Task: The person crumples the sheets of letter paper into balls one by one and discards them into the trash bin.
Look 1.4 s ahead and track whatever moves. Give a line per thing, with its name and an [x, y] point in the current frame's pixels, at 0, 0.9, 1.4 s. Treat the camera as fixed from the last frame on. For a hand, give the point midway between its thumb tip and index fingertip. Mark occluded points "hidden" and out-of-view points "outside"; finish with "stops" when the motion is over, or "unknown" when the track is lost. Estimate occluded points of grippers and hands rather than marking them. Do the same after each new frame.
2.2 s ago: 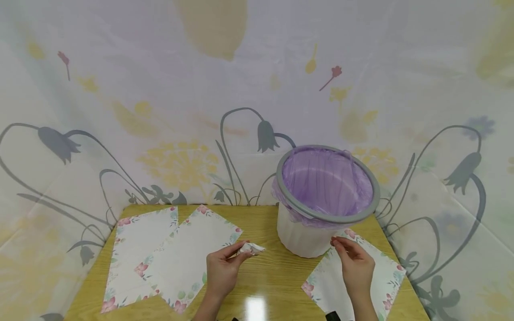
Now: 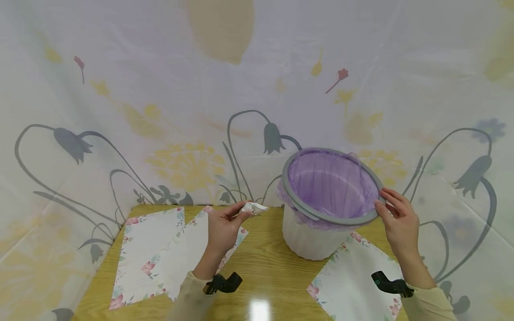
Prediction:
small crumpled floral paper ball: [254, 209] [299, 160] [325, 148]
left hand: [252, 206] [296, 157] [325, 147]

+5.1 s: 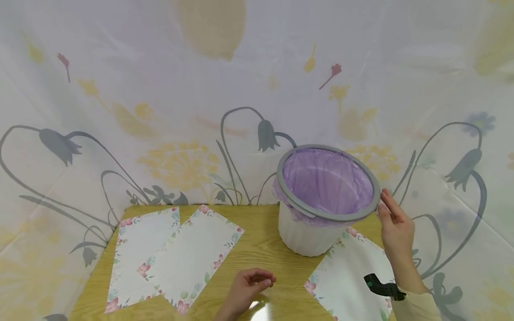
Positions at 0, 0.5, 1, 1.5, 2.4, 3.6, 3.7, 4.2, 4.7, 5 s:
floral-bordered letter paper: [354, 278] [354, 278] [354, 278] [351, 276] [336, 283] [318, 273] [312, 271] [293, 261] [283, 267] [282, 271]
left hand: [274, 278] [282, 278] [283, 277] [288, 277] [301, 279] [281, 274] [276, 274] [254, 268] [242, 274] [243, 281]
right hand: [379, 199] [377, 235] [365, 251] [348, 262] [336, 267] [360, 261] [357, 258] [335, 257] [326, 254] [321, 252]

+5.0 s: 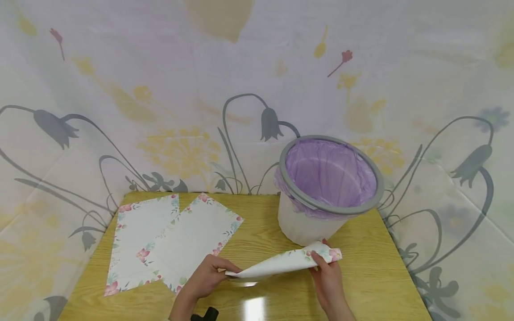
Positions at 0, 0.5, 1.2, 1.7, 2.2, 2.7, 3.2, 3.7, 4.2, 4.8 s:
floral-bordered letter paper: [281, 262] [270, 270] [261, 270] [259, 275] [262, 279] [267, 283] [265, 280] [263, 267] [270, 258] [264, 260]
left hand: [242, 271] [239, 260] [243, 250] [255, 259] [259, 263] [267, 263] [257, 262] [246, 257] [256, 253] [247, 256]
right hand: [320, 244] [305, 250] [291, 254] [273, 263] [275, 275] [279, 271] [281, 263] [280, 265] [277, 257] [281, 261]

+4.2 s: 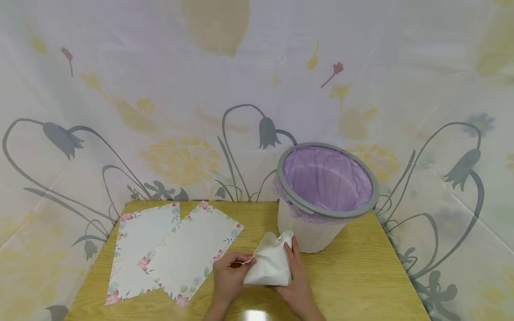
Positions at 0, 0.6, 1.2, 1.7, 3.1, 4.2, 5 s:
floral-bordered letter paper: [269, 262] [263, 264] [258, 270] [259, 267] [260, 259] [254, 246] [258, 243]
left hand: [255, 258] [247, 261] [243, 262] [243, 263] [251, 266] [259, 252] [259, 248]

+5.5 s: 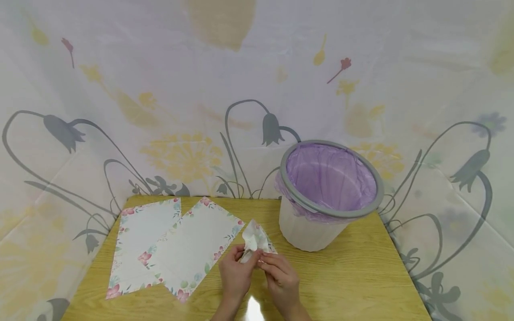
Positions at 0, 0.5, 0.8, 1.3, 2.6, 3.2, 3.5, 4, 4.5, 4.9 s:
floral-bordered letter paper: [256, 243] [254, 247] [259, 253] [261, 258] [257, 253] [261, 256] [258, 256] [259, 261] [259, 261] [258, 256]
left hand: [258, 247] [255, 248] [259, 253] [263, 257] [262, 248] [265, 256] [261, 243] [263, 250] [262, 250] [256, 246]
right hand: [260, 263] [262, 266] [264, 259] [260, 262] [266, 256] [267, 256] [265, 255] [270, 255] [267, 253] [266, 255]

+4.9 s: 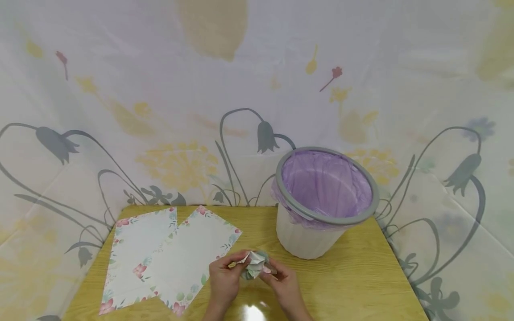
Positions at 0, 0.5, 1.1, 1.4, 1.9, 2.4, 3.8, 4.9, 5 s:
floral-bordered letter paper: [255, 265] [256, 262] [252, 255] [253, 253] [256, 252] [259, 260] [263, 261] stops
left hand: [252, 255] [248, 252] [246, 245] [248, 246] [253, 247] [254, 250] [263, 255] [271, 267] [269, 266]

